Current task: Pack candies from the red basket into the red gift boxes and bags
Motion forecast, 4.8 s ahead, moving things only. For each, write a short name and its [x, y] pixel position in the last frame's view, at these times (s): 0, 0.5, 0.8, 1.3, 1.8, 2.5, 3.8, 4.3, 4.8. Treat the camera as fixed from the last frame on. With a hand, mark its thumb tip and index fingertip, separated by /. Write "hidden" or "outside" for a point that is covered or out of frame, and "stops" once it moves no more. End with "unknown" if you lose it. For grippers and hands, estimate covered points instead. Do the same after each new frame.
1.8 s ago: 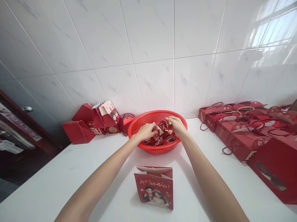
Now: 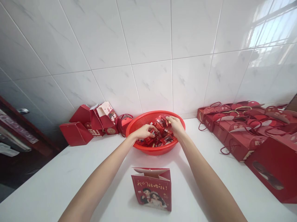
red gift bag with wedding couple print: [153, 190] [153, 190] [153, 190] [153, 190] [153, 190] [153, 190] [156, 173] stops
handful of red wrapped candies: [163, 124] [165, 126] [164, 125] [164, 125] [164, 125] [163, 123] [149, 143] [152, 147] [151, 146]
left hand: [154, 136]/[158, 133] [155, 146]/[156, 145] [155, 148]/[156, 149] [161, 138]/[161, 136] [159, 126]/[155, 127] [156, 123]/[153, 119] [152, 163]/[155, 148] [152, 162]/[157, 146] [152, 162]/[156, 151]
right hand: [164, 116]/[166, 120] [164, 117]/[166, 120] [164, 117]/[166, 120] [165, 117]/[166, 119] [165, 117]/[166, 119] [163, 115]/[166, 118] [148, 143]/[155, 148] [154, 144]/[159, 149] [152, 144]/[155, 151]

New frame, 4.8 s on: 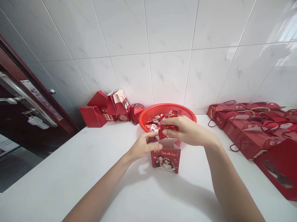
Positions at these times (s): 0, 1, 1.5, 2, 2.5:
left hand: [166, 146]/[168, 138] [164, 146]/[167, 132] [165, 144]/[165, 133] [163, 137]/[163, 129] [161, 141]/[163, 142]
right hand: [167, 130]/[170, 136] [164, 129]/[163, 133] [176, 124]/[175, 120] [175, 138]/[174, 135] [175, 143]/[176, 145]

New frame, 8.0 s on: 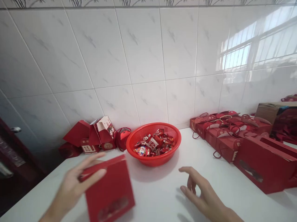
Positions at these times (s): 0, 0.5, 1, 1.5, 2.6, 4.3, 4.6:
plain red gift bag with oval window: hidden [157, 185] [155, 182] [155, 181] [155, 179] [154, 187] [154, 187]
right hand: [184, 185]/[179, 172] [160, 165]/[161, 163] [159, 166]/[158, 163] [163, 164]/[162, 163] [164, 162]/[164, 164] [178, 140]/[176, 142] [180, 137]/[178, 141]

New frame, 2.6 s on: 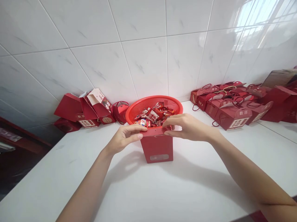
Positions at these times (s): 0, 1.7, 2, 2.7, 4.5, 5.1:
plain red gift bag with oval window: [157, 146] [158, 153] stops
right hand: [166, 132]/[166, 133] [182, 110]/[179, 113] [185, 107]/[182, 111] [186, 104]/[184, 110] [162, 105]/[163, 104] [168, 98]/[168, 100]

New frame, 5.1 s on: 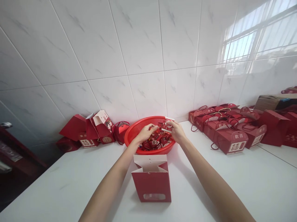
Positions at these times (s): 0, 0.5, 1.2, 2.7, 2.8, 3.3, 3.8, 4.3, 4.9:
handful of red and white candy packets: [168, 125] [163, 127] [163, 128] [164, 126] [164, 126] [162, 128] stops
left hand: [160, 126]/[157, 130] [158, 127]/[157, 124] [156, 128]/[153, 125] [149, 142]/[151, 139] [150, 138]/[152, 135] [154, 125]/[153, 122] [155, 124]/[156, 124] [154, 123]/[154, 126] [160, 130]/[160, 129]
right hand: [165, 121]/[166, 122] [161, 125]/[161, 125] [162, 125]/[162, 124] [163, 124]/[163, 123] [164, 123]/[163, 123] [161, 126]/[161, 126] stops

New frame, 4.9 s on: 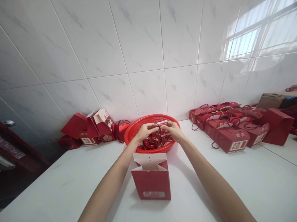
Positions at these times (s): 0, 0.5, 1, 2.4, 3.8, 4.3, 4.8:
handful of red and white candy packets: [162, 128] [162, 128] [163, 125] [165, 125] [159, 134] [158, 136] [158, 138]
red candy with gold print: hidden hidden hidden [153, 123] [141, 155] [145, 157] [142, 153]
left hand: [160, 129]/[160, 128] [158, 128]/[157, 123] [152, 133]/[153, 130] [159, 125]/[155, 118] [145, 163]/[150, 143] [150, 164]/[156, 148] [150, 158]/[153, 144]
right hand: [160, 126]/[160, 126] [159, 126]/[159, 125] [161, 123]/[161, 123] [163, 121]/[162, 120] [159, 137]/[154, 134] [158, 140]/[157, 138] [156, 141]/[153, 137]

